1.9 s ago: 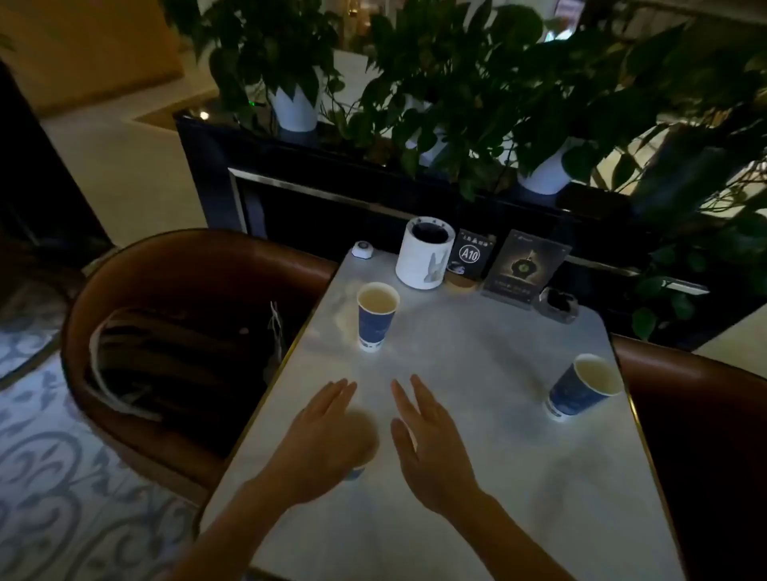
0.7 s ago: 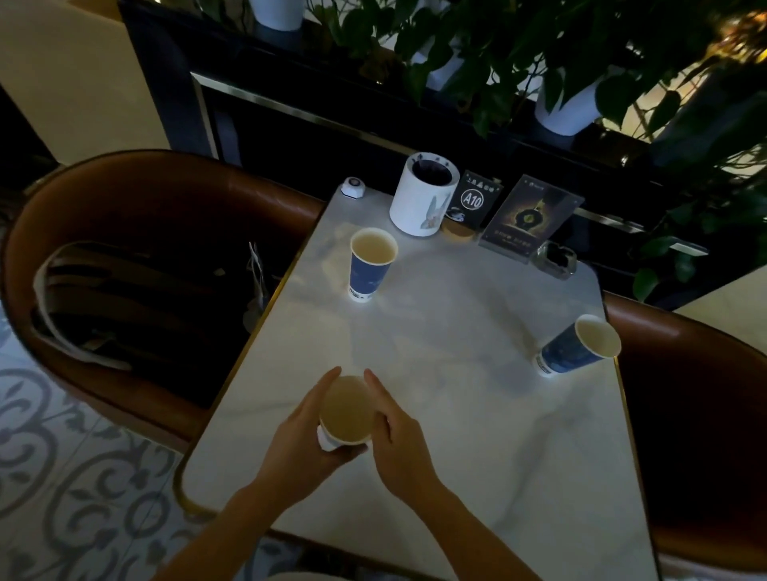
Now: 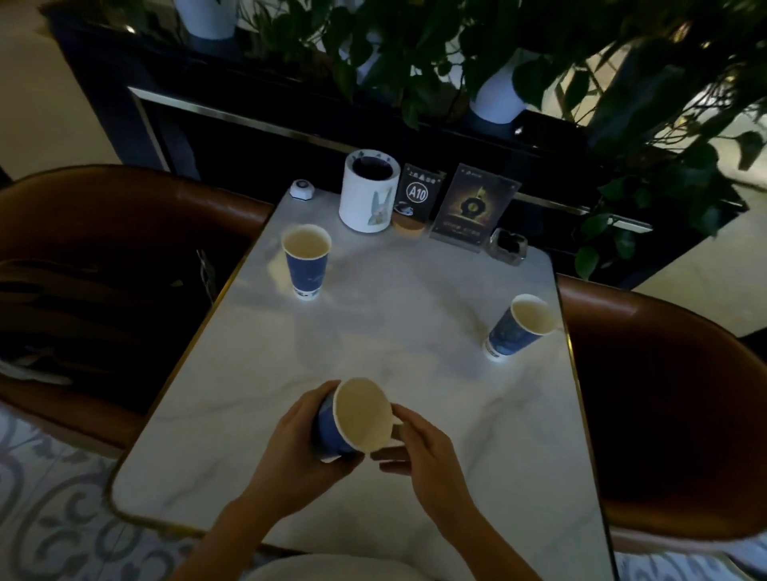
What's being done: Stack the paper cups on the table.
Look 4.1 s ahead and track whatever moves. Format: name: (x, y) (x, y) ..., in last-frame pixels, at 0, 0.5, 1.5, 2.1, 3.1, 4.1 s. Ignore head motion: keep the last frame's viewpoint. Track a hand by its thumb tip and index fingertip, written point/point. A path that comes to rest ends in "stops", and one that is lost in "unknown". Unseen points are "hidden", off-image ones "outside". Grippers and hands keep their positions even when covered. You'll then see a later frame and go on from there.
blue paper cup: (351, 420) (393, 410) (400, 385) (401, 386) (343, 445) (289, 438)
blue paper cup: (519, 328) (519, 328) (519, 328) (511, 334) (440, 385) (336, 412)
left hand: (365, 455)/(345, 383) (405, 447)/(388, 380) (414, 420)/(396, 357) (412, 423)/(398, 359) (356, 491)/(340, 419) (301, 478)/(293, 406)
right hand: (403, 421)/(388, 409) (454, 412)/(437, 404) (522, 339)/(557, 302) (508, 356)/(518, 355) (466, 428)/(466, 407) (341, 446)/(356, 420)

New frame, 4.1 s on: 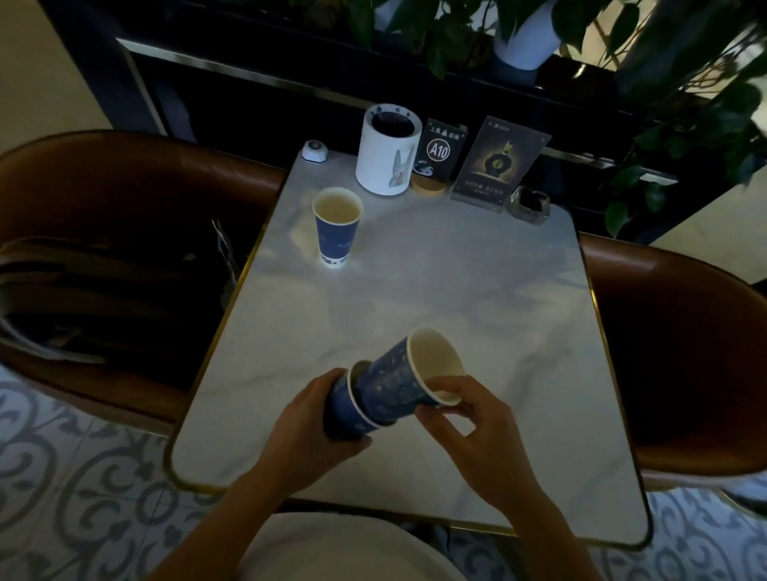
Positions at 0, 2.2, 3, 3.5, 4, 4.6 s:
blue paper cup: (349, 405) (352, 384) (314, 347) (312, 335) (308, 322) (306, 321)
blue paper cup: (404, 377) (383, 367) (335, 327) (334, 312) (328, 297) (327, 297)
blue paper cup: (337, 226) (337, 226) (337, 226) (337, 226) (337, 226) (338, 243)
left hand: (367, 442)/(349, 374) (387, 413)/(366, 352) (348, 366)/(320, 319) (344, 347)/(314, 308) (340, 332)/(312, 298) (340, 336)/(312, 294)
right hand: (420, 410)/(427, 384) (379, 393)/(383, 344) (356, 296)/(361, 251) (350, 290)/(356, 252) (339, 246)/(345, 212) (347, 257)/(347, 232)

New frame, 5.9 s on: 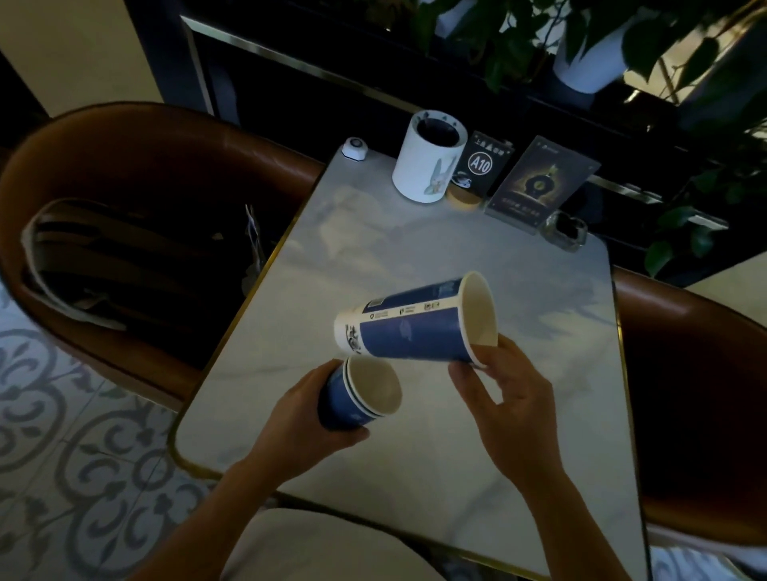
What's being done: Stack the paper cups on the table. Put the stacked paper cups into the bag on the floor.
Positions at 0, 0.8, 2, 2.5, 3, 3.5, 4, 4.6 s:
blue paper cup: (339, 400) (349, 405) (496, 506) outside outside outside outside outside
blue paper cup: (369, 386) (380, 397) (510, 495) (647, 578) outside outside outside outside
blue paper cup: (419, 323) (451, 357) (531, 490) (650, 566) outside outside outside outside
left hand: (369, 428)/(350, 369) (378, 435)/(362, 373) (536, 567)/(539, 473) outside/(648, 555) outside outside outside outside
right hand: (457, 365)/(466, 337) (499, 406)/(499, 384) (668, 542)/(641, 493) outside/(712, 541) outside outside outside outside

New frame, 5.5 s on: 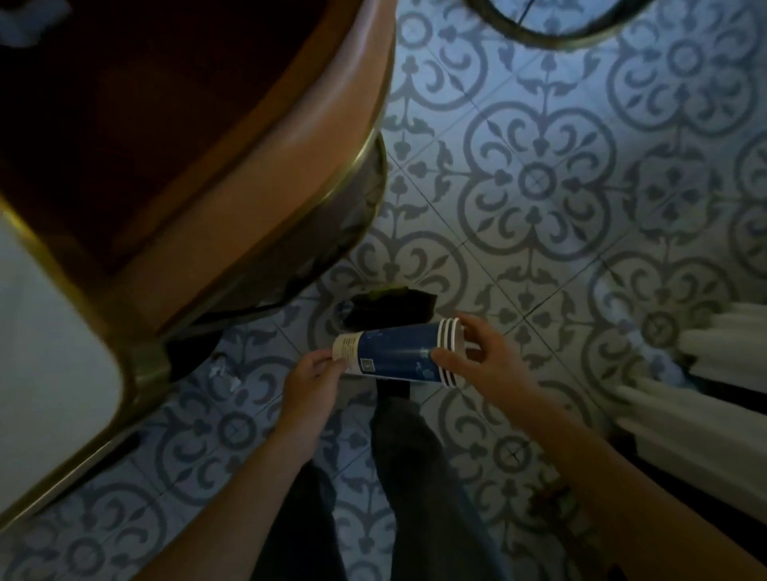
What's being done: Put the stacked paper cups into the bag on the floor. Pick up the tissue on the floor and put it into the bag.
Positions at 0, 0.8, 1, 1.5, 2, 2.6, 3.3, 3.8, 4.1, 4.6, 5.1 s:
blue paper cup: (392, 352) (381, 310) (375, 307) (381, 309) (381, 309) (381, 309) hidden hidden hidden hidden hidden
blue paper cup: (446, 347) (410, 311) (387, 308) (410, 310) (410, 310) (410, 310) hidden hidden hidden hidden hidden
blue paper cup: (455, 347) (418, 312) (399, 307) (415, 310) (415, 310) (415, 310) hidden hidden hidden hidden hidden
left hand: (343, 356)/(338, 348) (363, 314)/(358, 311) (366, 314)/(359, 307) (343, 360)/(345, 358) (257, 425)/(257, 422) (146, 531)/(151, 520) unknown
right hand: (431, 349)/(456, 311) (402, 303)/(422, 295) (397, 307)/(414, 294) (405, 348)/(402, 347) (330, 406)/(333, 396) (212, 468)/(215, 456) unknown

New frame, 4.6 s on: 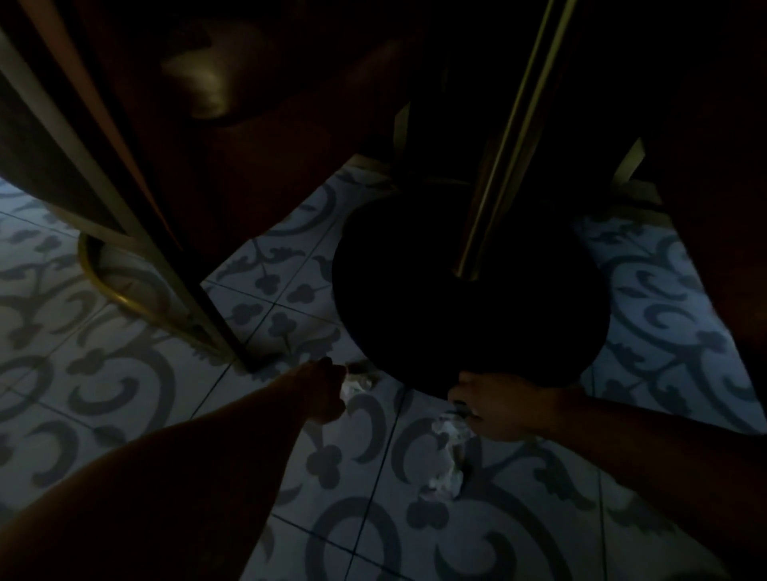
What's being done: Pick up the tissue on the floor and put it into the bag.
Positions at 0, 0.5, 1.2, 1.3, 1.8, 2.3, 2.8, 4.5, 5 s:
crumpled white tissue: (355, 385) (352, 380) (364, 386) (366, 387) (375, 391) (374, 393) (376, 392) hidden outside
twisted white tissue: (449, 455) (448, 461) (451, 472) (451, 480) (442, 490) (435, 488) (441, 481) (400, 496) outside
left hand: (340, 400)/(341, 370) (360, 424)/(367, 387) (365, 396)/(363, 373) (358, 391)/(366, 365) (368, 398)/(373, 389) (373, 395)/(371, 392) (371, 397)/(370, 391) (352, 425)/(356, 428) outside
right hand: (457, 413)/(455, 401) (465, 456)/(431, 431) (455, 473)/(460, 444) (454, 488)/(458, 458) (457, 492)/(429, 465) (458, 512)/(419, 484) (461, 501)/(441, 494) (392, 504)/(387, 517) outside

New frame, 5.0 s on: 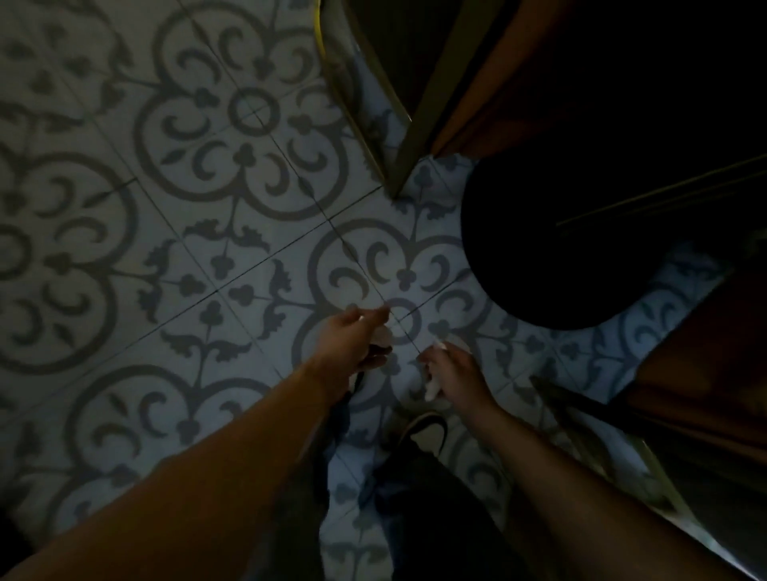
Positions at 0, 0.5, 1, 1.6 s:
crumpled white tissue: (379, 339) (457, 428) outside outside
twisted white tissue: (433, 377) (490, 456) outside outside
left hand: (385, 309)/(386, 317) (474, 391)/(473, 403) outside outside
right hand: (428, 352)/(417, 364) (495, 426)/(480, 427) outside outside

